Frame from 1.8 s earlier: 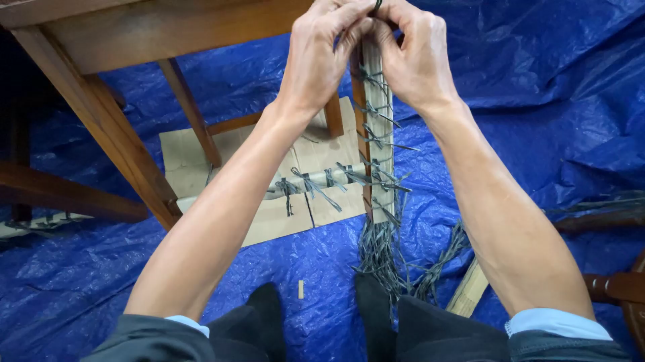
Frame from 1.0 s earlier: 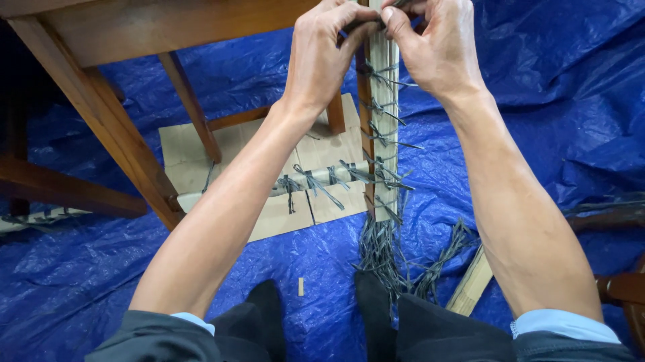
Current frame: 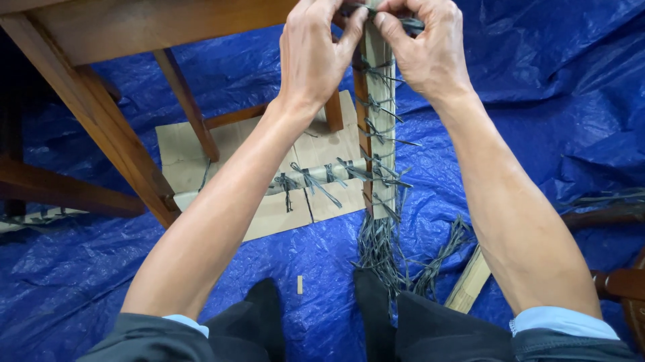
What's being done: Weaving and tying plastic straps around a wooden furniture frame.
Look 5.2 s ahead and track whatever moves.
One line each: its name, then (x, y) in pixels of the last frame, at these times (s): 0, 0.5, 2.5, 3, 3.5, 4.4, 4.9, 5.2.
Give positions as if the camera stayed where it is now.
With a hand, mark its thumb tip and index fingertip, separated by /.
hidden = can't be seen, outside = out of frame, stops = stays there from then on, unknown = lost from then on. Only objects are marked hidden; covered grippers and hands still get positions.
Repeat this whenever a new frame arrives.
wooden chair: (228, 80) (228, 80) hidden hidden (223, 156) stops
narrow tan cardboard strip: (472, 278) (472, 278) (472, 278) (472, 278) (472, 278) (472, 278) (477, 244) (487, 236)
pale folded cardboard strip: hidden hidden hidden hidden hidden (521, 260) (468, 244) (476, 236)
left hand: (364, 12)/(355, 1) (374, 29)/(363, 23) unknown

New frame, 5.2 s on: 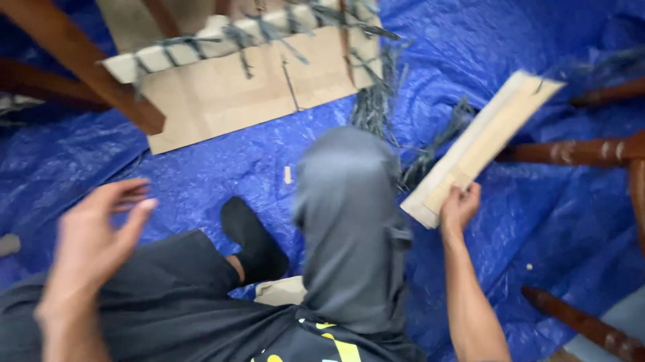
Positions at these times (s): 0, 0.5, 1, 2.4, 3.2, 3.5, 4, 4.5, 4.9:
narrow tan cardboard strip: (484, 146) (294, 123) (101, 250) (109, 251) (102, 213) stops
pale folded cardboard strip: (472, 144) (298, 133) (158, 245) (204, 233) (209, 232) (214, 231) (217, 234) (236, 217) (264, 191)
pale corrugated cardboard strip: hidden hidden hidden hidden hidden hidden hidden (204, 235) (246, 213)
left hand: (150, 203)/(140, 182) (160, 230)/(161, 217) (155, 235)/(178, 218) (201, 224)/(218, 219) (198, 224)/(215, 219) (194, 226)/(215, 217) (202, 220)/(214, 216) (213, 223)/(215, 216) (244, 207)/(243, 197)
right hand: (456, 184)/(460, 182) (405, 212)/(424, 194) (209, 265)/(205, 235) (229, 220)/(232, 216) (217, 238)/(220, 226) (217, 235)/(218, 229) (221, 230)/(222, 233) (242, 211)/(247, 214) (274, 184)/(273, 187)

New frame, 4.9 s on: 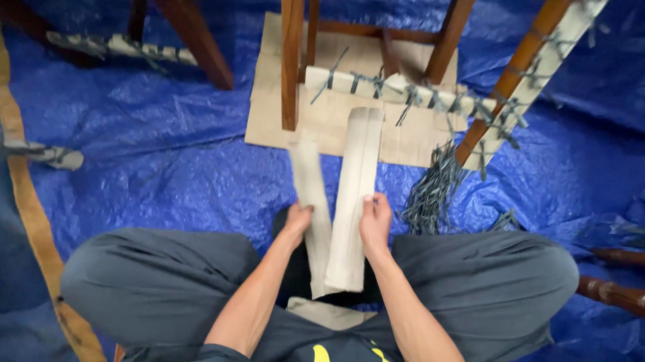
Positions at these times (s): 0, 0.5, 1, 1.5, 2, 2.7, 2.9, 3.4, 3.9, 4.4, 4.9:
pale folded cardboard strip: (355, 199) (334, 208) (278, 17) (289, 1) (285, 9) (292, 7) (294, 6) outside (290, 8) (266, 13) (271, 15)
pale corrugated cardboard strip: (313, 211) (315, 203) (319, 187) stops
left hand: (311, 205)/(310, 197) (328, 196)/(330, 195) (267, 14)/outside (288, 31)/outside (280, 12)/outside (285, 19)/outside (289, 26)/outside (294, 30)/outside (292, 32)/outside (269, 25)/outside (272, 24)/outside
right hand: (367, 198)/(364, 200) (356, 217)/(350, 217) (303, 132)/(301, 130) (287, 128)/(288, 130) (292, 133)/(295, 136) (297, 122)/(297, 123) (295, 122)/(297, 123) (288, 136)/(300, 119) (278, 198)/(274, 188) (459, 232)/(459, 227) (433, 201)/(438, 205)

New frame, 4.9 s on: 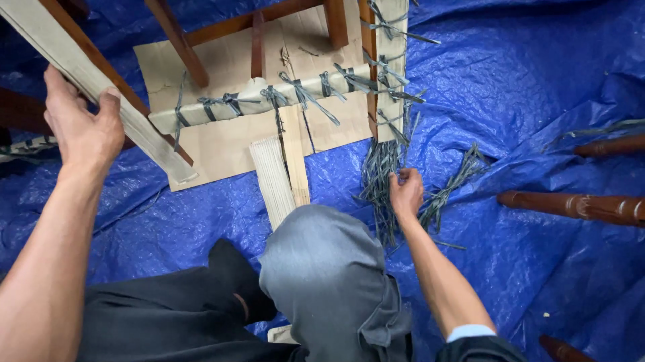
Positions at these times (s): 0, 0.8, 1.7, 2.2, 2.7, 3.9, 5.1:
pale folded cardboard strip: (101, 85) (103, 92) (91, 89) (95, 92) (95, 91) (98, 94) (86, 97)
grey plastic strap: (395, 178) (396, 167) (144, 83) (156, 51) (155, 59) (156, 62) (138, 118)
left hand: (109, 94)/(73, 63) (109, 94)/(65, 62) (109, 101)/(48, 67) (111, 101)/(49, 65) (108, 98)/(49, 63) (106, 97)/(44, 56) (63, 68)/(7, 40)
right hand: (393, 173)/(401, 174) (402, 169)/(395, 168) (163, 79)/(157, 104) (163, 61)/(160, 67) (162, 70)/(159, 73) (161, 71)/(157, 72) (147, 124)/(154, 130)

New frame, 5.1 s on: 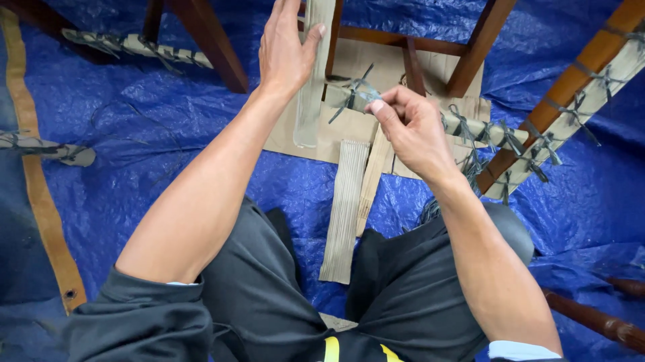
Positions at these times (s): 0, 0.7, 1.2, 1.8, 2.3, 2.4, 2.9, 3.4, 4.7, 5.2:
pale folded cardboard strip: (316, 55) (314, 55) (311, 33) (310, 31) (313, 32) (312, 32) (319, 36) (316, 28) (317, 19) (318, 21)
grey plastic strap: (369, 97) (382, 76) (383, 5) (334, 62) (337, 68) (332, 74) (333, 79) (330, 73) (312, 78) (309, 75)
left hand: (320, 27)/outside (318, 29)/outside (318, 40)/outside (323, 43)/outside (323, 42)/(306, 9) (323, 43)/(306, 9) (306, 67)/(307, 34) (296, 71)/(297, 71) (303, 75)/(294, 77) (299, 74)/(300, 75)
right hand: (374, 105)/(370, 111) (390, 90)/(378, 88) (387, 7)/(383, 8) (343, 62)/(337, 66) (321, 73)/(321, 65) (308, 88)/(321, 70) (309, 89)/(313, 74) (305, 87)/(335, 70) (325, 99)/(330, 95) (314, 85)/(314, 76)

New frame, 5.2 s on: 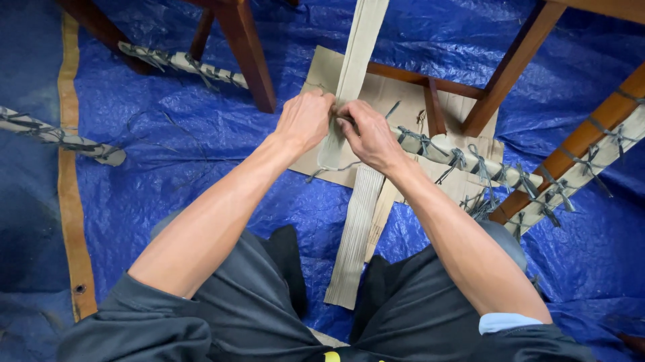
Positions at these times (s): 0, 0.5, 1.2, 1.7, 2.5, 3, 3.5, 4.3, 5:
pale folded cardboard strip: (354, 68) (347, 72) (345, 75) (348, 76) (336, 75) stops
left hand: (326, 109)/(326, 109) (336, 122)/(336, 125) (331, 111)/(325, 112) (335, 99)/(339, 104) (314, 100)/(322, 101) (324, 110)/(321, 105) (304, 98)/(303, 104) (326, 100)/(322, 97) (326, 115)/(325, 107)
right hand: (341, 122)/(342, 114) (338, 119)/(335, 109) (341, 121)/(341, 114) (343, 114)/(345, 110) (347, 119)/(350, 115) (343, 118)/(347, 116) (343, 118)/(345, 117) (331, 110)/(332, 103) (331, 112)/(333, 109)

